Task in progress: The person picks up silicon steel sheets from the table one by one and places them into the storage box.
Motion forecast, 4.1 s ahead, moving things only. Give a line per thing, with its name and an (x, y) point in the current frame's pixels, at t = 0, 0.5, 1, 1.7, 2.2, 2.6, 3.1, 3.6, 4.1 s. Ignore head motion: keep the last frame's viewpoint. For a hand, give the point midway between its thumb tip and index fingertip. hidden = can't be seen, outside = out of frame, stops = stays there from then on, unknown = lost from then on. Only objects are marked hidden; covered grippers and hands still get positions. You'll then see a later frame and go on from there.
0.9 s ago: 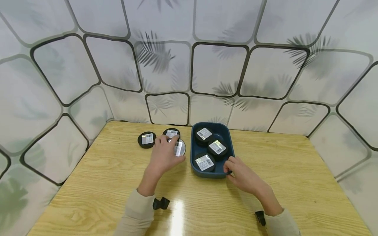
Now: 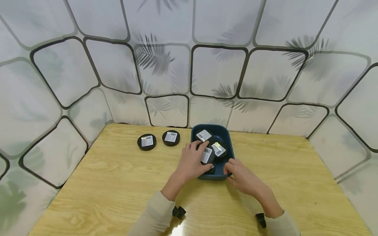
left hand: (210, 153) (212, 157) (211, 157) (212, 158) (212, 159) (212, 159) (204, 155) (173, 140) (154, 138)

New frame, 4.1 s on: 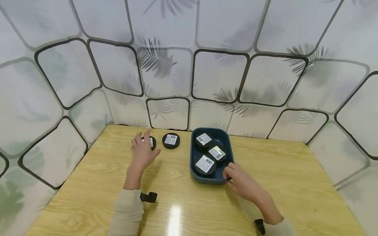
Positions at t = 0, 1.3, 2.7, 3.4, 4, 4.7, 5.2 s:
left hand: (154, 140) (147, 144) stops

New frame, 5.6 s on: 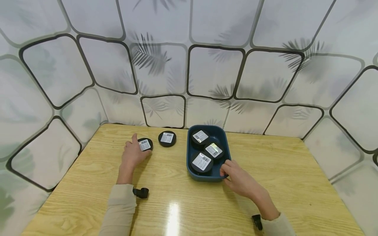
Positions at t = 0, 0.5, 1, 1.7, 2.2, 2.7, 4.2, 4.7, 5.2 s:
black round disc with white label: (145, 145) (146, 146) (146, 146) (151, 142) (154, 140) (159, 139) (189, 132) (195, 132) (199, 132)
left hand: (143, 142) (144, 143) (145, 142) (148, 139) (152, 137) (159, 137) (189, 131) (194, 130) (197, 131)

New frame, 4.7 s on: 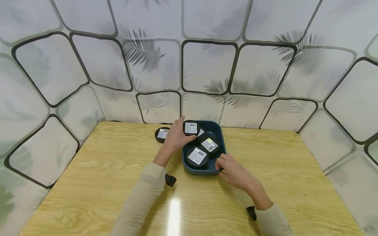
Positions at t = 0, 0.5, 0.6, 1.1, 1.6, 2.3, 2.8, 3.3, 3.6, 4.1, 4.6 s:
left hand: (190, 126) (193, 127) (194, 127) (196, 127) (196, 128) (190, 128) (181, 135) (182, 140) stops

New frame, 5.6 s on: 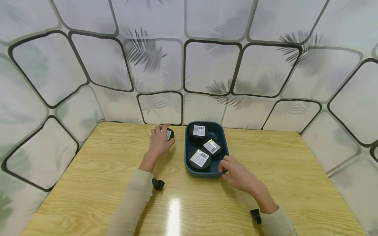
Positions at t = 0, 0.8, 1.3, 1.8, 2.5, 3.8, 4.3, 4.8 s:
black round disc with white label: (168, 135) (168, 135) (168, 138) (168, 144) (169, 147) (168, 150) (167, 142) (169, 137)
left hand: (171, 131) (169, 131) (169, 134) (169, 140) (170, 144) (169, 145) (167, 139) (169, 133)

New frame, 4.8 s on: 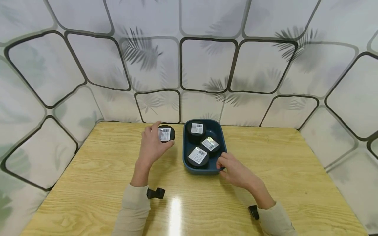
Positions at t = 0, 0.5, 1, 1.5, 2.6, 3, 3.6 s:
black round disc with white label: (165, 134) (169, 132) (175, 132) (192, 133) (212, 140) stops
left hand: (167, 131) (171, 130) (177, 130) (194, 131) (215, 138) stops

